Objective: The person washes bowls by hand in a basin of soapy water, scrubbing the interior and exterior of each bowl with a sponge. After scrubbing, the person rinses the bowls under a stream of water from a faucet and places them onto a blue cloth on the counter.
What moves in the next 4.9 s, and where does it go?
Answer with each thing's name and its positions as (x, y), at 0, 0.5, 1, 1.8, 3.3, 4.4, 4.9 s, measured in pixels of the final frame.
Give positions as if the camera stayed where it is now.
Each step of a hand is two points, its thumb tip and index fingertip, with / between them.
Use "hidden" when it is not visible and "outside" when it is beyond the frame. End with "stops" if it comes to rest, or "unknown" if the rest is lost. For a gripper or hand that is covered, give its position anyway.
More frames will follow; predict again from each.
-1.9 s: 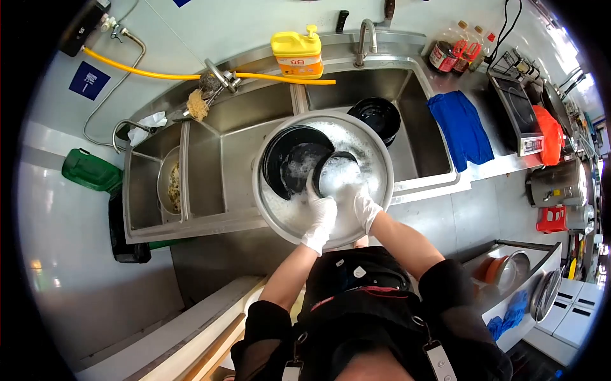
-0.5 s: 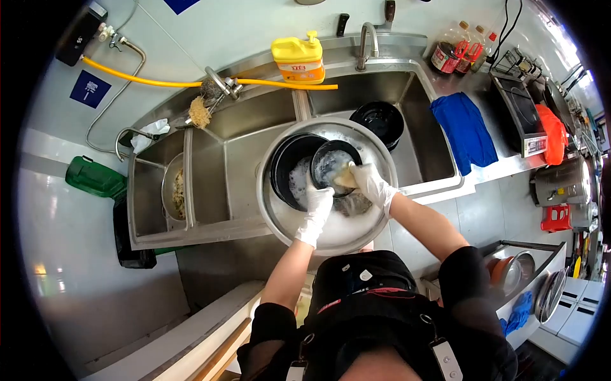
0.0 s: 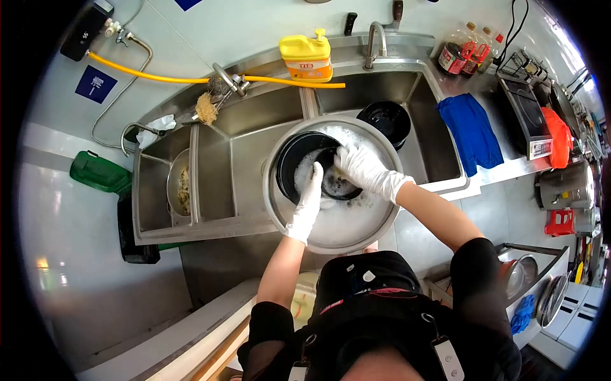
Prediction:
small black bowl: (339, 173) (334, 177) (337, 177) (333, 163) (336, 168) (339, 149) (392, 120)
tan scrubbing sponge: (339, 164) hidden hidden (360, 148) (341, 131) (379, 152) (418, 128)
left hand: (317, 163)/(321, 161) (308, 171)/(312, 168) (308, 172)/(317, 167) (300, 165)/(318, 158) (308, 173)/(313, 162) (336, 178)/(335, 173) (375, 173)/(377, 157)
right hand: (346, 169)/(344, 160) (336, 170)/(342, 169) (338, 183)/(343, 183) (347, 153)/(338, 144) (351, 132)/(335, 126) (377, 133)/(368, 137) (409, 122)/(409, 125)

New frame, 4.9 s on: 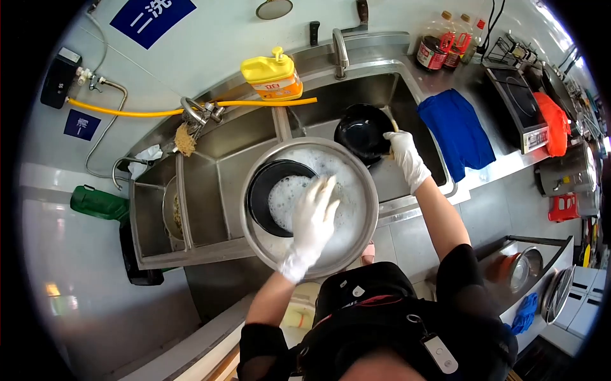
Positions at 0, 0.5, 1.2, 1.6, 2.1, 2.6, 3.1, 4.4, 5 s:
large black bowl: (284, 198) (284, 198) (300, 194) (310, 198) (306, 196) (305, 198) (312, 202) (290, 197) (288, 197)
tan scrubbing sponge: (392, 139) (387, 149) (315, 186) (284, 204) (305, 216) (316, 176) (301, 169) (288, 151) (260, 168)
left hand: (336, 203)/(336, 186) (305, 223)/(313, 223) (302, 223)/(303, 218) (300, 225)/(301, 214) (299, 226)/(300, 213) (298, 228)/(299, 220) (301, 231)/(303, 220) (249, 205)/(259, 196) (265, 200)/(271, 183)
right hand: (381, 134)/(382, 136) (382, 137)/(385, 141) (327, 199)/(321, 185) (291, 208)/(281, 201) (305, 223)/(302, 209) (318, 186)/(318, 178) (308, 177)/(304, 170) (298, 166)/(285, 155) (275, 181)/(262, 161)

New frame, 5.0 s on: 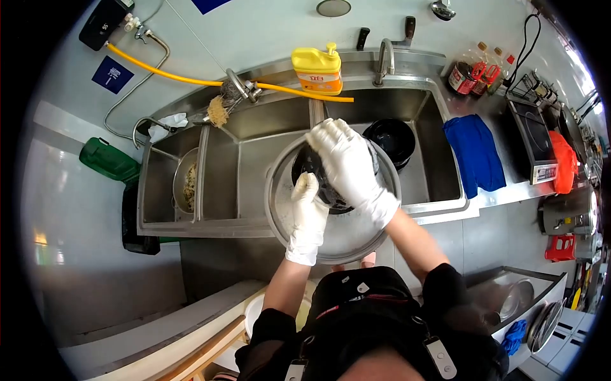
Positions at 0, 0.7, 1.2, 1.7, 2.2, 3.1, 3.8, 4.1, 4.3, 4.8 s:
large black bowl: (332, 173) (334, 160) (414, 118) (392, 138) stops
large black bowl: (306, 165) (306, 165) (306, 165) (306, 165) (335, 178) (333, 188) (333, 190) (335, 194) (331, 191) (324, 184)
tan scrubbing sponge: (316, 140) (365, 143) (428, 165) (398, 160) (378, 152) (356, 178) (347, 190) (320, 173) (344, 184) (342, 203)
left hand: (308, 174)/(314, 160) (295, 166)/(303, 156) (412, 162)/(417, 150) (343, 204)/(351, 218) (329, 206)/(331, 205) (302, 195)/(313, 191) (298, 199)/(308, 193) (297, 199)/(311, 192) (297, 199)/(308, 193) (290, 189)/(300, 185)
right hand: (327, 155)/(319, 134) (367, 153)/(363, 145) (433, 136)/(421, 149) (402, 149)/(402, 153) (385, 157)/(381, 144) (354, 190)/(349, 178) (343, 199)/(339, 190) (323, 186)/(316, 175) (346, 194)/(343, 185) (347, 215)/(339, 205)

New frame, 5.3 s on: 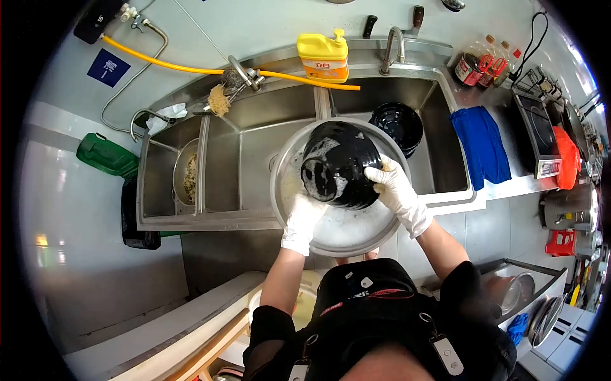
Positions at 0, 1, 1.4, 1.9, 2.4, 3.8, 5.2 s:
large black bowl: (341, 166) (338, 162) (332, 163) (335, 155) (304, 146) (397, 129) (397, 126)
large black bowl: (345, 132) (345, 132) (345, 132) (345, 132) (345, 132) (345, 132) (319, 171)
tan scrubbing sponge: (382, 169) (351, 138) (362, 132) (314, 144) (344, 139) (413, 148) (355, 163)
left hand: (304, 175)/(318, 166) (295, 173)/(305, 172) (274, 168)/(290, 159) (298, 158)/(307, 142) (265, 159)/(273, 152) (339, 208)/(339, 217) (297, 182)/(303, 176)
right hand: (364, 170)/(362, 158) (338, 149)/(330, 126) (360, 134)/(342, 112) (323, 171)/(312, 141) (354, 157)/(343, 144) (413, 133)/(413, 145) (358, 170)/(357, 163)

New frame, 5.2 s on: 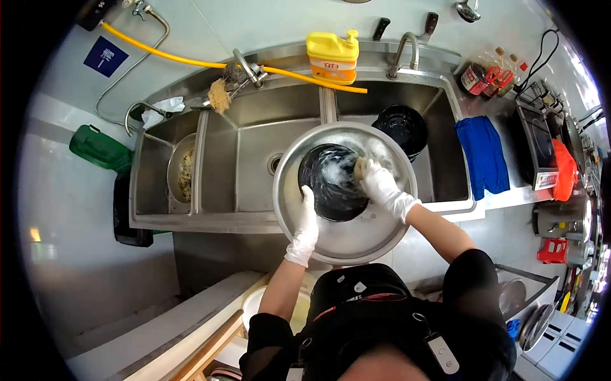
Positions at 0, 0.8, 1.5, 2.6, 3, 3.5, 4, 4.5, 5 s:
large black bowl: (334, 182) (336, 184) (338, 178) (316, 177) (334, 174) (333, 171) (340, 164) (317, 156) (365, 126)
tan scrubbing sponge: (361, 170) (354, 187) (331, 205) (386, 170) (360, 129) (369, 143) (329, 141) (329, 153) (413, 153)
left hand: (303, 187)/(308, 180) (305, 190)/(308, 183) (310, 193)/(319, 193) (276, 181)/(283, 170) (306, 179)/(310, 177) (281, 172)/(293, 164) (308, 175)/(313, 162) (283, 170)/(287, 162) (367, 168)/(368, 159)
right hand: (363, 177)/(363, 169) (352, 195)/(350, 185) (325, 227)/(320, 196) (367, 174)/(363, 168) (345, 152)/(340, 135) (367, 138)/(352, 123) (341, 159)/(331, 136) (343, 170)/(334, 154) (411, 118)/(396, 125)

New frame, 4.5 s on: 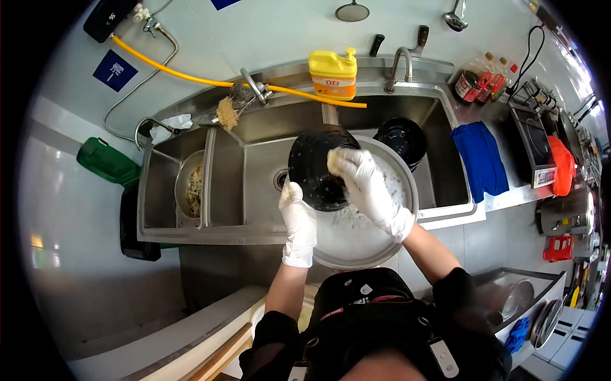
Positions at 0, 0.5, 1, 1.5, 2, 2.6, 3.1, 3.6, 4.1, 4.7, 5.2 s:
large black bowl: (323, 168) (365, 137) (402, 139) (402, 145) stops
tan scrubbing sponge: (335, 161) (406, 162) (404, 162) (403, 162) (390, 177) (308, 154) (310, 168) (295, 160) (307, 168) stops
large round steel basin: (350, 201) (350, 201) (353, 201) (346, 209) (341, 201) (272, 178) (282, 189) (282, 182) (295, 167) stops
left hand: (292, 180)/(295, 173) (369, 175)/(370, 166) (315, 162)/(311, 148) (289, 207)/(288, 209) (273, 198)/(276, 201) (221, 182)/(223, 184) (243, 192)/(241, 195) (254, 181)/(248, 180) (378, 114)/(379, 124) (390, 95)/(393, 101) (386, 98)/(393, 101)
right hand: (348, 177)/(339, 162) (407, 127)/(394, 134) (420, 143)/(425, 146) (413, 147)/(410, 148) (384, 159)/(384, 161) (301, 140)/(306, 142) (303, 156)/(307, 158) (292, 150)/(300, 143) (400, 81)/(395, 68) (410, 94)/(410, 83) (380, 99)/(377, 106)

